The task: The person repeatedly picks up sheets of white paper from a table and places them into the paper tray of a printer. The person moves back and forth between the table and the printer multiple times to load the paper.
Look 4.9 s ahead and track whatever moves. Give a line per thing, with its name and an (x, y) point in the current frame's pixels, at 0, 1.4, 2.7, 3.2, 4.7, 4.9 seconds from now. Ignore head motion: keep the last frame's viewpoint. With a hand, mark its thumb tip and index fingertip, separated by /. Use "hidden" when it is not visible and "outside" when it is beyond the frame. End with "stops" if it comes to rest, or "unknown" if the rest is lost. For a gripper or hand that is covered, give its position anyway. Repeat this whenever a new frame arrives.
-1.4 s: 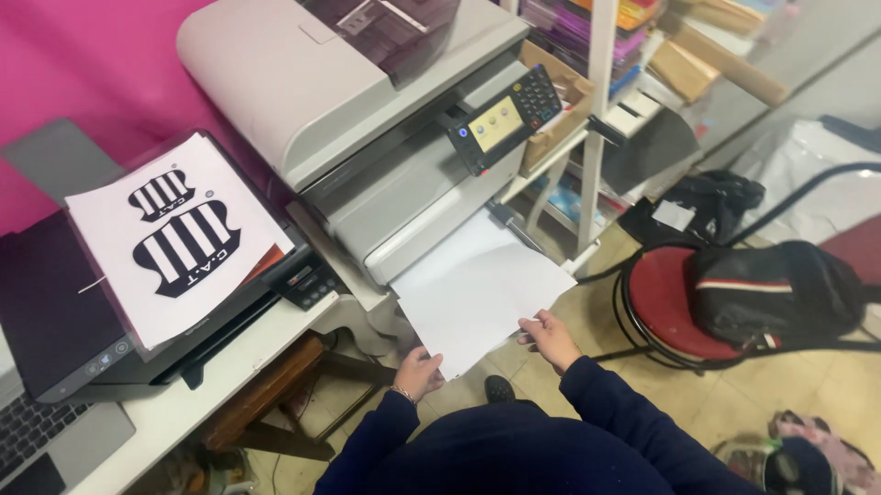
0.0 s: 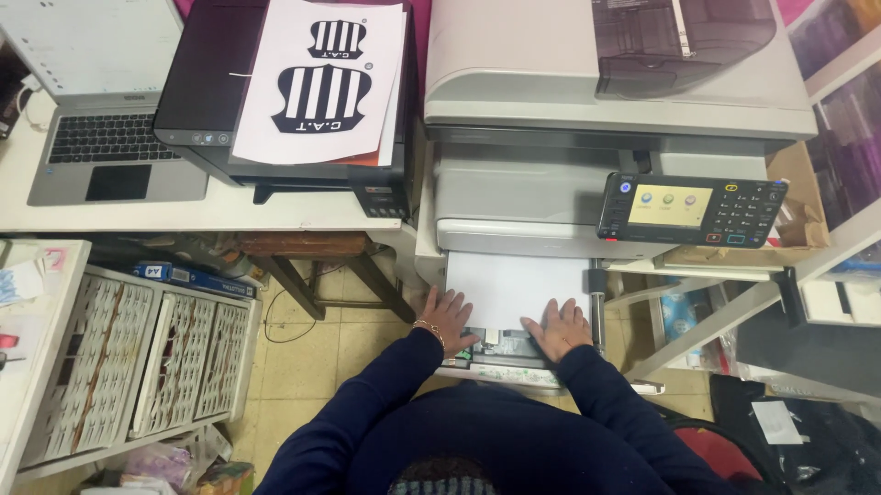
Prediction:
white paper sheet: (515, 286) (533, 296) stops
left hand: (478, 338)/(467, 304) (414, 373)/(434, 350) outside outside outside (474, 450)/(476, 446)
right hand: (523, 320)/(555, 299) (436, 399)/(452, 384) outside outside outside outside

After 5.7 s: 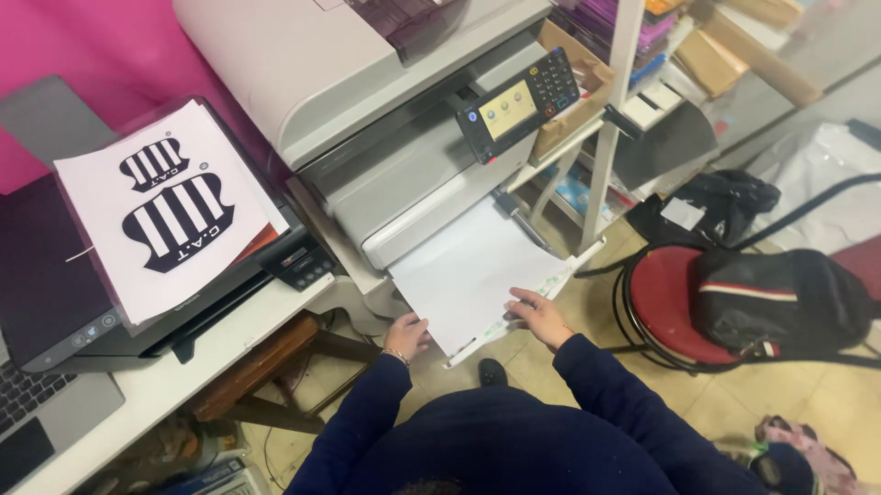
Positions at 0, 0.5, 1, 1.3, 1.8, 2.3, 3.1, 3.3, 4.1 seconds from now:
white paper sheet: (472, 275) (463, 249) (456, 256) (451, 254) (454, 254) (479, 260) stops
left hand: (427, 319)/(423, 313) (444, 308)/(425, 287) (448, 289)/(419, 266) (445, 290)/(416, 263) (445, 293)/(420, 267) (458, 314)/(452, 313) outside outside outside
right hand: (510, 304)/(508, 291) (502, 264)/(495, 252) (476, 266)/(483, 232) (473, 261)/(482, 226) (485, 268)/(493, 232) (494, 295)/(500, 269) outside outside outside

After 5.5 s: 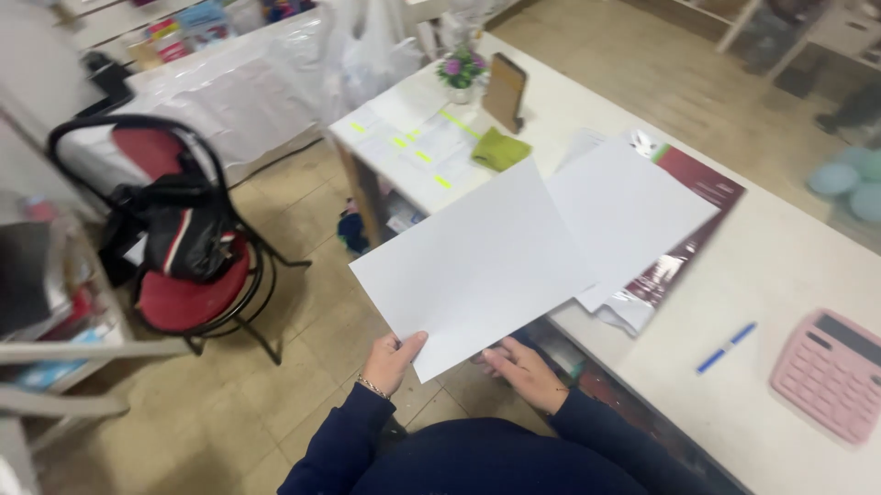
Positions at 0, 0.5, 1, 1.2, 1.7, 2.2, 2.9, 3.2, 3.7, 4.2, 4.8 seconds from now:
white paper sheet: (472, 268) (242, 380) outside outside outside outside outside outside stops
left hand: (422, 335)/(425, 335) (272, 471)/(284, 462) outside outside outside outside outside outside outside outside (107, 491)/(108, 481)
right hand: (489, 353)/(480, 350) (316, 398)/(326, 406) outside outside outside outside outside outside outside outside (137, 477)/(142, 456)

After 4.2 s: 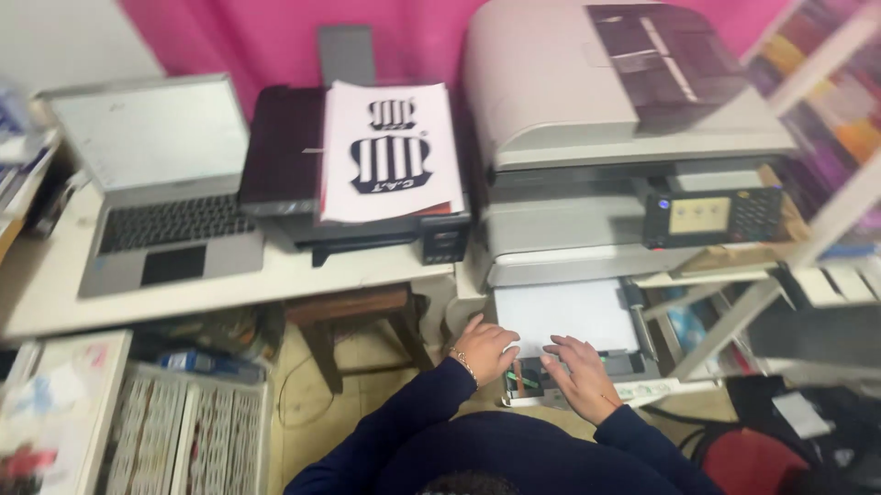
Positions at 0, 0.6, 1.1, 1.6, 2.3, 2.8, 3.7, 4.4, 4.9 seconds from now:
white paper sheet: hidden hidden hidden hidden hidden hidden (657, 468) (591, 316) (582, 309)
left hand: (516, 350)/(516, 338) outside outside outside outside outside (552, 430)/(551, 430) (520, 340)/(508, 334) (555, 337)/(535, 310)
right hand: (547, 362)/(547, 350) outside outside outside outside outside outside (614, 375)/(618, 347) (599, 333)/(608, 308)

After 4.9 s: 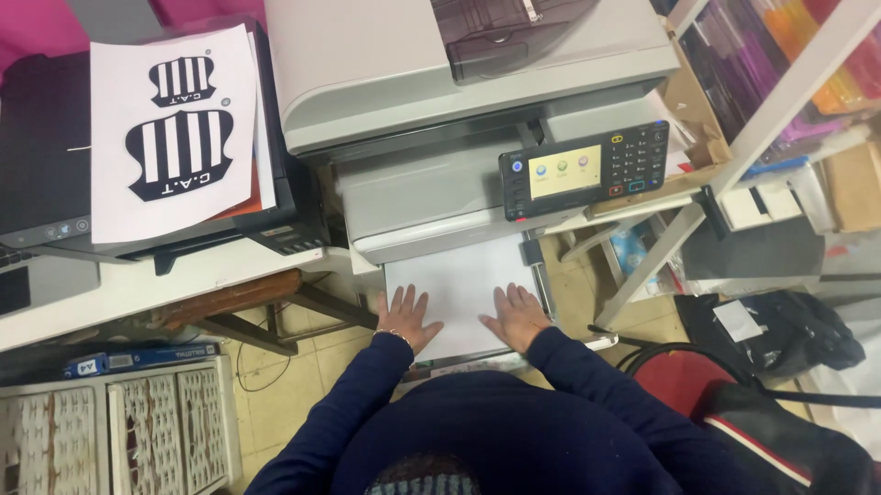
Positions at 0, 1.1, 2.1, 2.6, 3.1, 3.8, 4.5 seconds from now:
left hand: (440, 324)/(423, 293) (440, 351)/(445, 330) outside outside outside outside outside
right hand: (482, 319)/(496, 287) (472, 348)/(490, 328) outside outside outside outside outside

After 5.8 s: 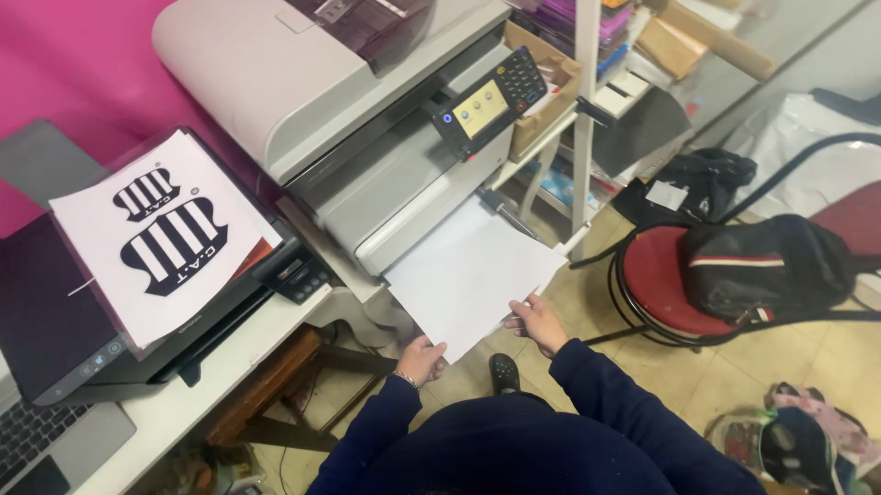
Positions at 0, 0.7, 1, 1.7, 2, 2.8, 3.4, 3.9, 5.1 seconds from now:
white paper sheet: (472, 275) (461, 256) (453, 252) (443, 263) (444, 261) (464, 256) (464, 256) (464, 256) hidden
left hand: (446, 343)/(444, 338) (428, 320)/(420, 319) (427, 309)/(401, 295) (455, 308)/(420, 289) (454, 317)/(422, 295) (466, 328)/(442, 307) (529, 351)/(533, 337) outside outside
right hand: (511, 304)/(510, 301) (501, 263)/(500, 280) (489, 256)/(482, 240) (461, 269)/(464, 229) (457, 259)/(460, 220) (483, 282)/(493, 264) (549, 384)/(554, 370) outside outside

